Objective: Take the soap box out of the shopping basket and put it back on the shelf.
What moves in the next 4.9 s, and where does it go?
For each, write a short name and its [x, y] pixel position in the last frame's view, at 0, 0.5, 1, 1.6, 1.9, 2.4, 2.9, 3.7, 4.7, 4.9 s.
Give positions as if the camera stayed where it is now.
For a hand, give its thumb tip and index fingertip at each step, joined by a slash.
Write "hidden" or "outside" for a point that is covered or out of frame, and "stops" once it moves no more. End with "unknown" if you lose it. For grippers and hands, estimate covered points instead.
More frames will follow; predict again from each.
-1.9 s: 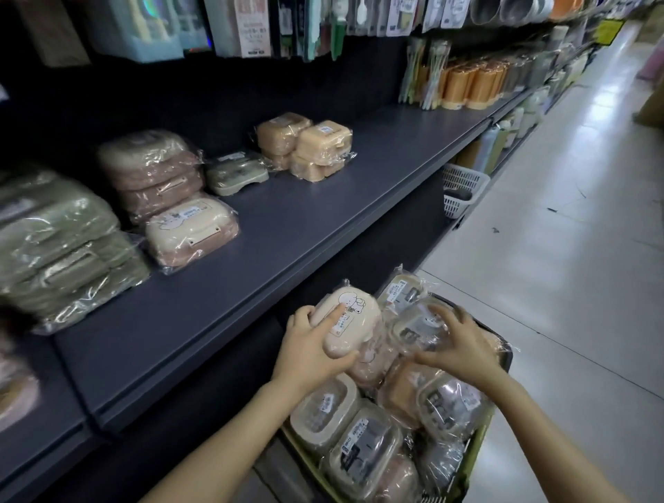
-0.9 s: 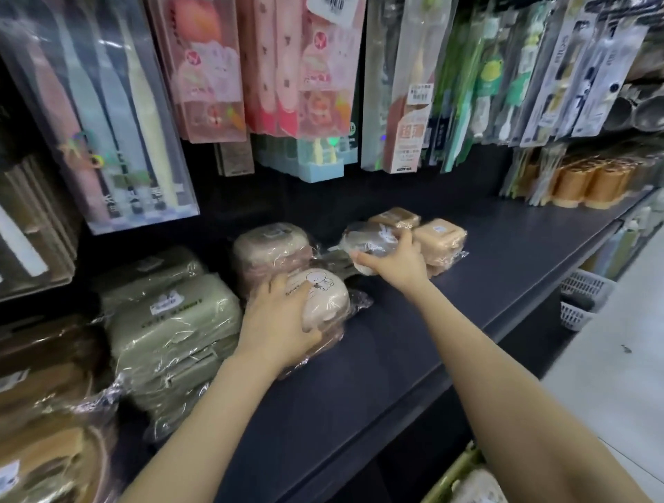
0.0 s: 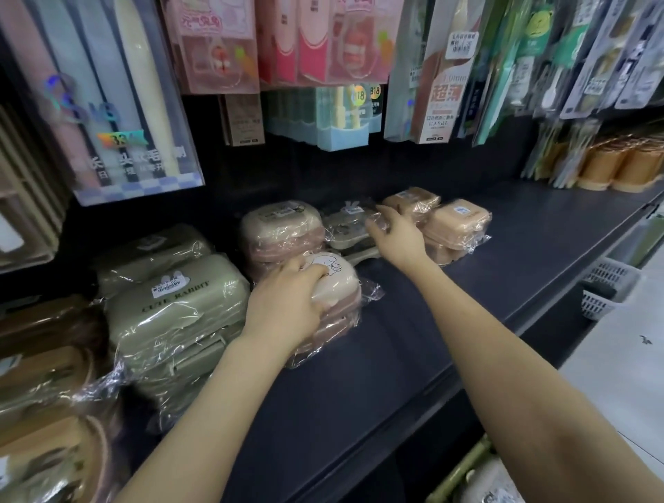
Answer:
clear-lidded grey soap box: outside outside outside outside outside outside [650, 496] [423, 289] [359, 208] [362, 210]
clear-lidded soap box with label: outside outside outside outside outside outside [497, 482] [369, 370] [358, 380] [358, 380]
left hand: [332, 295]/[327, 259] [403, 376]/[409, 357] outside outside outside outside outside/[504, 427] [408, 391]/[379, 329] [330, 253]/[300, 209] [330, 252]/[299, 209]
right hand: [366, 220]/[377, 207] [576, 479]/[574, 459] outside outside outside outside outside [404, 298]/[436, 249] [342, 211]/[376, 182] [345, 211]/[387, 191]

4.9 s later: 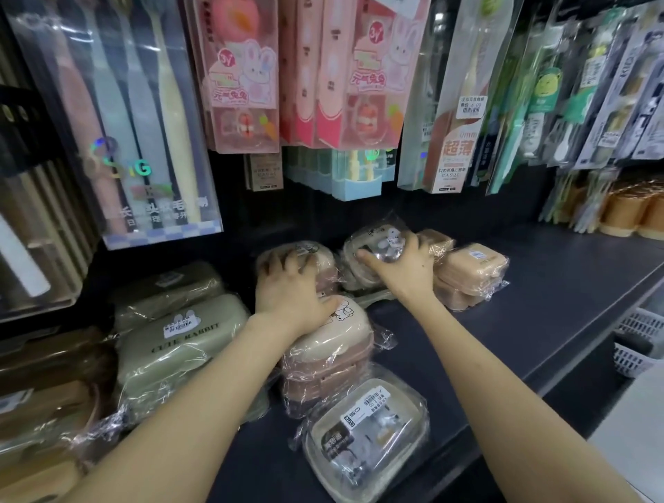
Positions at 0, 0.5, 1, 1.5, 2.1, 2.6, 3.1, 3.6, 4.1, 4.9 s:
clear-lidded grey soap box: [375, 252] [365, 246] stops
clear-lidded soap box with label: [366, 435] [366, 435] [366, 435] [355, 433] [456, 379] [444, 360] [389, 311] [393, 307] stops
left hand: [342, 294]/[313, 249] [343, 295]/[312, 249] [342, 294]/[312, 250] [348, 329]/[343, 299] [350, 480]/[339, 458] outside/[334, 456] [347, 335]/[344, 301] [354, 357]/[344, 334] outside outside
right hand: [358, 252]/[401, 234] [362, 245]/[389, 232] [370, 253]/[387, 227] [336, 468]/[376, 360] [445, 394]/[466, 351] [426, 389]/[454, 338] [386, 313]/[408, 293] [464, 345]/[468, 331] outside outside

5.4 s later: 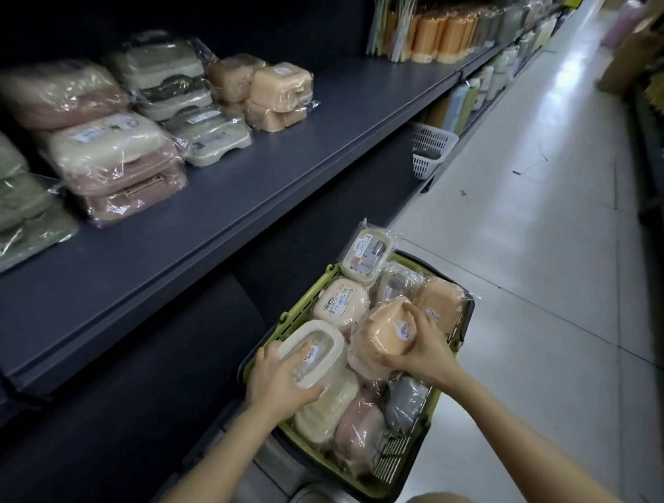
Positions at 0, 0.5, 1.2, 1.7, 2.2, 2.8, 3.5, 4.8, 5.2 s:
white oval soap box: [312, 356] [272, 225] [281, 162] [279, 158] [277, 153] [276, 152] [305, 148] [331, 95] [331, 93]
orange soap box: [386, 334] [391, 185] [295, 69] [268, 63] [260, 44] [238, 56] [232, 55] stops
left hand: [330, 384]/[309, 336] [281, 263]/[260, 210] [277, 160]/[267, 140] [273, 154]/[258, 137] [266, 146]/[245, 124] [266, 146]/[246, 133] [304, 148]/[296, 119] [282, 81]/[281, 81] [282, 87]/[278, 82]
right hand: [374, 358]/[401, 302] [373, 199]/[409, 161] [276, 71]/[313, 40] [250, 46]/[274, 30] [257, 53]/[272, 28] [231, 67]/[243, 61] [320, 128]/[315, 122] [338, 99]/[344, 80] [337, 100]/[349, 80]

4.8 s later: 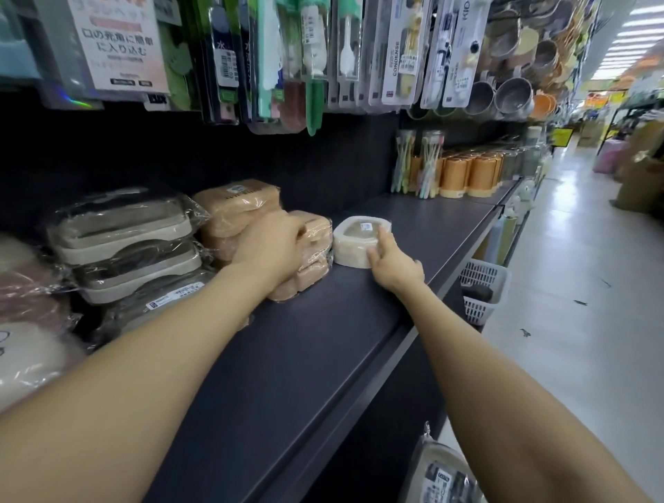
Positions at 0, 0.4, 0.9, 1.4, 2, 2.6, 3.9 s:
left hand: [299, 235]/[298, 234] [298, 244]/[294, 237] [350, 502]/[360, 471] outside outside unknown
right hand: [373, 248]/[378, 224] [373, 251]/[386, 226] outside/[505, 463] outside outside outside outside/[311, 397]

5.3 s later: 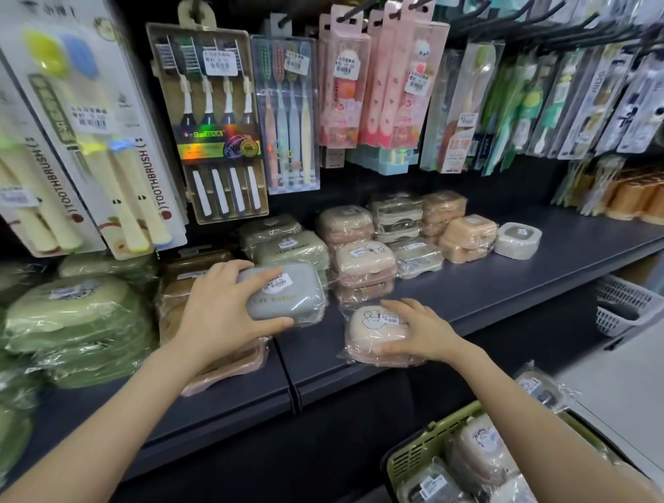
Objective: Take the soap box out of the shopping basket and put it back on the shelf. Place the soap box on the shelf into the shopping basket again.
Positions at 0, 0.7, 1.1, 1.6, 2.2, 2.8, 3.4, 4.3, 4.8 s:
cream and pink soap box: [381, 334] [394, 264] [357, 245] stops
blue-grey soap box: [282, 294] [276, 271] [271, 265] [279, 264] [296, 345] [564, 450] [641, 481] outside outside
cream and pink soap box: [486, 448] [486, 448] [486, 448] [486, 448] [486, 448] [486, 448] [491, 441] outside outside
left hand: [292, 316]/[275, 274] [287, 291]/[273, 257] [282, 282]/[268, 252] [289, 282]/[272, 253] [309, 384]/[290, 327] [489, 477]/[471, 408] [521, 475]/[476, 412] outside/[640, 256] outside
right hand: [372, 350]/[381, 298] [387, 293]/[405, 247] [360, 263]/[359, 226] [338, 251]/[344, 222] [317, 341]/[324, 315] [606, 471]/[604, 442] outside outside outside

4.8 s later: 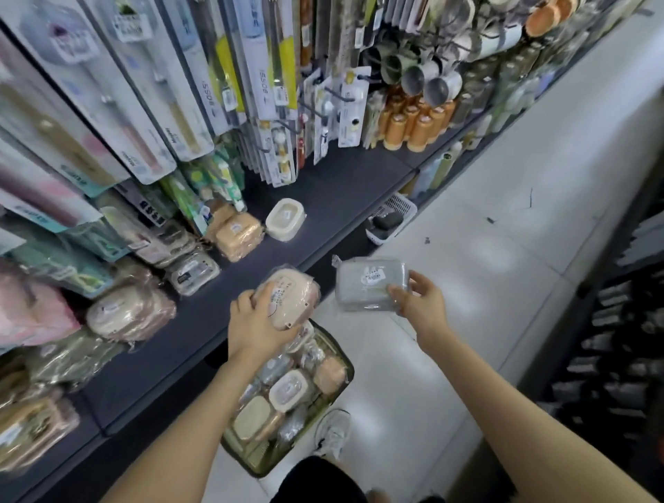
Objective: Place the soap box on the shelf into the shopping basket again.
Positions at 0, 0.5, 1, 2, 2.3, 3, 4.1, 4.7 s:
blue-grey soap box: [370, 284] [407, 210] [399, 185] [335, 212] [349, 218] [339, 200] [342, 202] hidden
cream and pink soap box: [287, 299] [320, 245] [331, 244] [300, 244] [303, 245] [303, 237] [287, 245] [187, 330]
left hand: [304, 324]/[270, 282] [350, 259]/[307, 237] [369, 251]/[325, 238] [321, 257]/[301, 235] [325, 255]/[302, 235] [320, 246]/[303, 231] [257, 289]/[240, 293] [174, 373]/[155, 392]
right hand: [389, 287]/[395, 274] [420, 209]/[421, 203] [402, 182]/[400, 177] [330, 193]/[326, 190] [337, 216]/[321, 201] [326, 199]/[315, 184] [307, 254]/[285, 243] [209, 337]/[184, 319]

